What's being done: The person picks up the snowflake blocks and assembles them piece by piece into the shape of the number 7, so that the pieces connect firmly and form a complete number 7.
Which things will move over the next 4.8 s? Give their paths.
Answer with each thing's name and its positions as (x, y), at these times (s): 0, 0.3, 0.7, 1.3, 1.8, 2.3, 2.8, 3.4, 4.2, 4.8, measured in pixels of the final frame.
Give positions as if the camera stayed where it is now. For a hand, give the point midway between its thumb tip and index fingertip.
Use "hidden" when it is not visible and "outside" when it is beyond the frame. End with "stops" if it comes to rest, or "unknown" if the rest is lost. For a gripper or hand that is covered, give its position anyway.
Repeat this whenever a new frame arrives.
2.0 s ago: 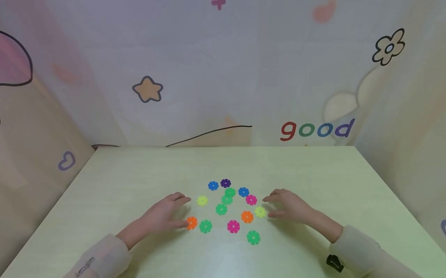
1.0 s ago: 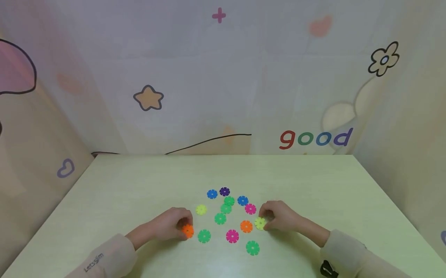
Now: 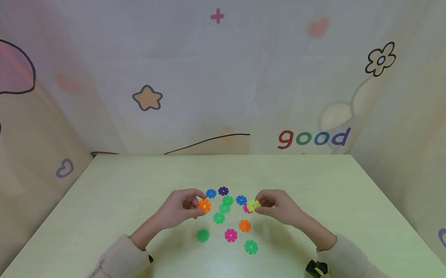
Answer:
orange snowflake block: (204, 206) (210, 200) (217, 196) (223, 198) (226, 201) (227, 202) (223, 201) (221, 201) (218, 200) (216, 198)
yellow snowflake block: (254, 205) (251, 201) (246, 200) (241, 199) (238, 201) (237, 201) (234, 201) (232, 202) (230, 200) (228, 199)
left hand: (210, 202) (215, 196) (220, 194) (226, 193) (228, 196) (230, 197) (226, 197) (224, 197) (220, 196) (220, 195)
right hand: (255, 204) (253, 199) (247, 197) (243, 197) (240, 199) (240, 201) (241, 198) (250, 197) (250, 201) (251, 203)

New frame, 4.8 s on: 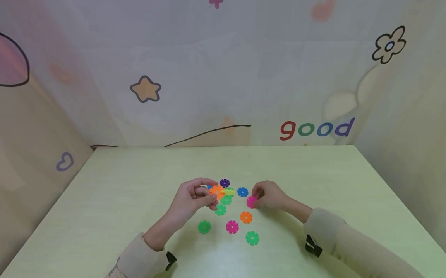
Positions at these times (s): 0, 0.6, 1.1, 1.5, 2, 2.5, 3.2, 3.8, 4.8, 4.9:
pink snowflake block: (252, 202) (254, 199) (256, 197) (258, 195) (258, 194) (251, 191) (248, 192) stops
right hand: (253, 196) (250, 195) (253, 193) (254, 192) (254, 192) (249, 190) (245, 191) stops

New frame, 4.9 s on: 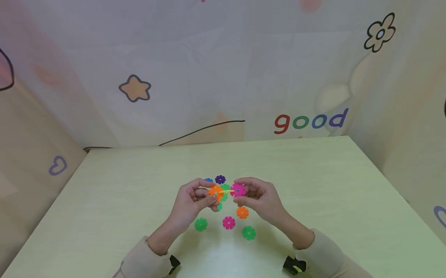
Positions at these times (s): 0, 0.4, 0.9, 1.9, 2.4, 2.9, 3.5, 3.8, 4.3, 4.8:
orange snowflake block: (216, 194) (214, 192) (211, 192) (208, 191) stops
yellow snowflake block: (227, 192) (225, 190) (222, 189) (219, 189) stops
pink snowflake block: (238, 191) (235, 189) (233, 189) stops
green snowflake block: (249, 232) (249, 232) (249, 232) (249, 232) (250, 233) (252, 227) (253, 220) (252, 214) (251, 204) (249, 195)
left hand: (220, 188) (217, 187) (215, 186) (213, 185) stops
right hand: (236, 188) (243, 187) (249, 193) (249, 224) (251, 226) (251, 218) (250, 211) (250, 206) (249, 198) (248, 189)

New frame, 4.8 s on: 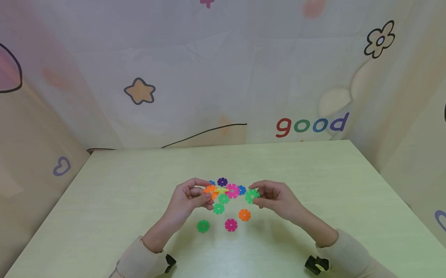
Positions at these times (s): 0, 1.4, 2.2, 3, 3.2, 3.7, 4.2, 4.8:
orange snowflake block: (210, 192) (208, 199) (206, 202) (206, 203) (202, 203) (196, 203) (190, 204) (186, 202)
yellow snowflake block: (221, 191) (219, 196) (217, 200) (216, 201) (213, 200) (206, 201) (201, 201) (197, 199)
pink snowflake block: (232, 191) (229, 197) (228, 201) (227, 202) (224, 202) (218, 202) (212, 202) (208, 200)
green snowflake block: (252, 196) (243, 198) (241, 201) (240, 203) (236, 202) (229, 202) (224, 202) (220, 200)
left hand: (214, 187) (227, 193) (231, 197) (230, 198) (228, 197) (221, 197) (216, 197) (211, 196)
right hand: (251, 191) (242, 193) (242, 199) (242, 201) (245, 201) (248, 201) (249, 201) (247, 210)

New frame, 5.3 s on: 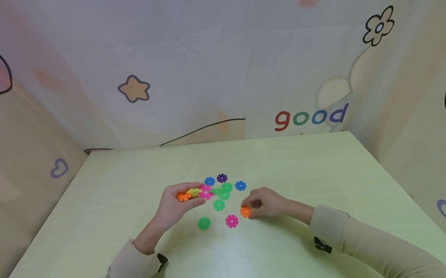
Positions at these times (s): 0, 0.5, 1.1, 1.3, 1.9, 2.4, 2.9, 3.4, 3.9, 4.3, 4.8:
orange snowflake block: (183, 196) (184, 193) (186, 189) (187, 187) (190, 184) (192, 187) (194, 188) (196, 189) (196, 192) (198, 194) (200, 193)
yellow snowflake block: (194, 192) (195, 189) (196, 185) (198, 183) (200, 180) (202, 184) (204, 184) (205, 186) (206, 188) (208, 191) (210, 189)
pink snowflake block: (206, 192) (206, 188) (207, 184) (209, 182) (212, 179) (213, 182) (215, 183) (217, 185) (217, 187) (218, 192) (221, 187)
green snowflake block: (217, 192) (218, 187) (219, 183) (220, 180) (223, 178) (225, 182) (226, 184) (228, 186) (227, 187) (228, 190) (231, 184)
orange snowflake block: (246, 212) (248, 209) (250, 205) (249, 201) (250, 186) (246, 183) (243, 182) (241, 184) (240, 185) (239, 190) (234, 191)
left hand: (209, 188) (209, 185) (210, 182) (211, 179) (213, 177) (215, 179) (217, 181) (219, 183) (219, 185) stops
right hand: (246, 208) (247, 206) (250, 200) (250, 197) (251, 183) (247, 181) (244, 179) (242, 180) (240, 182) (235, 187) (232, 185)

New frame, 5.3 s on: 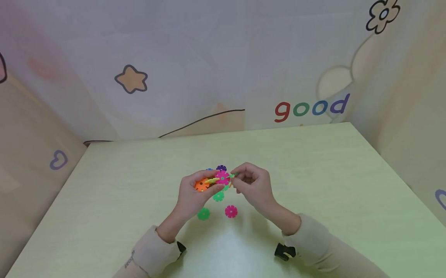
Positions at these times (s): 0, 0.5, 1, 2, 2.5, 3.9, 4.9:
orange snowflake block: (202, 185) (195, 183) (193, 185) (190, 187) (190, 187) (197, 191) (194, 193)
yellow snowflake block: (212, 181) (204, 179) (203, 181) (200, 182) (201, 182) (207, 187) (208, 189)
pink snowflake block: (222, 178) (216, 177) (214, 179) (211, 180) (212, 181) (218, 185) (217, 187)
green snowflake block: (232, 176) (227, 173) (226, 178) (223, 179) (223, 180) (229, 185) (227, 181)
orange snowflake block: (231, 184) (239, 183) (240, 174) (234, 179) (235, 180) (238, 186) (236, 178)
left hand: (224, 177) (218, 175) (216, 177) (213, 178) (214, 178) (219, 183) (213, 182)
right hand: (233, 174) (242, 171) (246, 166) (237, 172) (237, 173) (237, 179) (240, 171)

